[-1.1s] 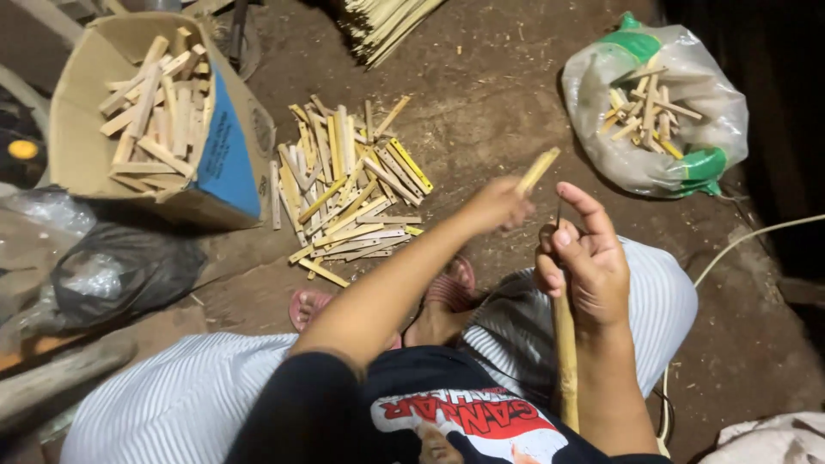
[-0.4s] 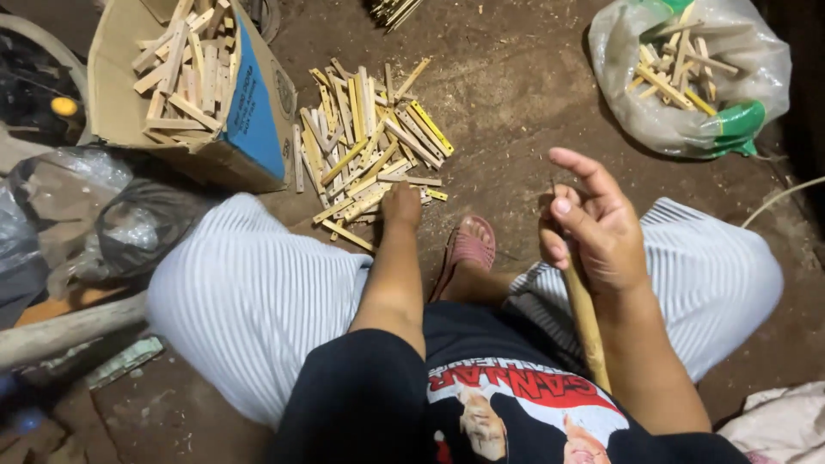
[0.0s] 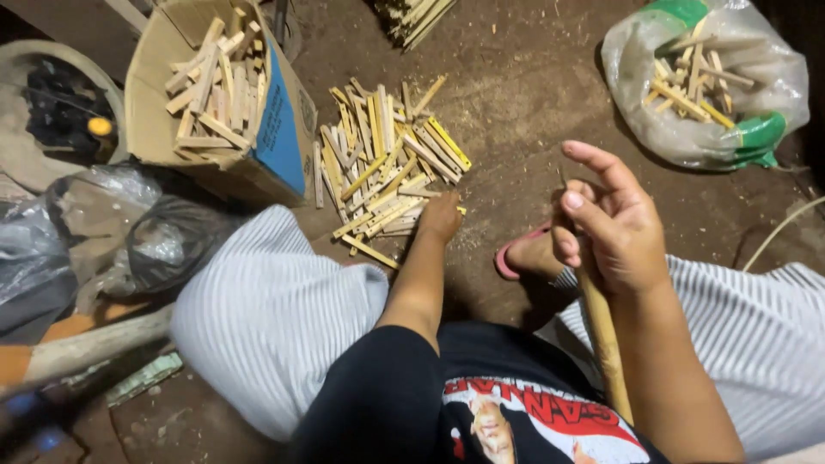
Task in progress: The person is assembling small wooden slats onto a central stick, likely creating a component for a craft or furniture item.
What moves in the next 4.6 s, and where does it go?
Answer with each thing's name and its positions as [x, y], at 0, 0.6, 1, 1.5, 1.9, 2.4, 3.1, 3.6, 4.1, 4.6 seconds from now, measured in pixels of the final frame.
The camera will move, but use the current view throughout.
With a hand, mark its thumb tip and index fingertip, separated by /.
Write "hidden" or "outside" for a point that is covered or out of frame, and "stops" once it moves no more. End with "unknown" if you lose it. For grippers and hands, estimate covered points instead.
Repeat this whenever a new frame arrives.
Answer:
carving knife with long wooden handle: [598, 316] [464, 260] [470, 262] [459, 268] [460, 270] [476, 272] [460, 275] stops
pale wooden slat: hidden [374, 235] [379, 228] [375, 202] [376, 204] [374, 200] [379, 218] [380, 210] stops
left hand: [449, 221]/[451, 218] [356, 179]/[348, 168] [380, 187]/[375, 176] [376, 201]/[374, 184] [378, 199]/[378, 188] [377, 196]/[369, 183] [377, 198]/[375, 194] [377, 195]/[375, 195] [374, 196]/[382, 190] [383, 199]/[382, 195]
right hand: [567, 198]/[567, 150] [407, 188]/[394, 162] [409, 187]/[398, 162] [392, 208]/[383, 182] [393, 209]/[380, 185] [414, 195]/[398, 176] [394, 211]/[379, 182] [401, 206]/[383, 182] [402, 207]/[388, 177] [400, 214]/[383, 187]

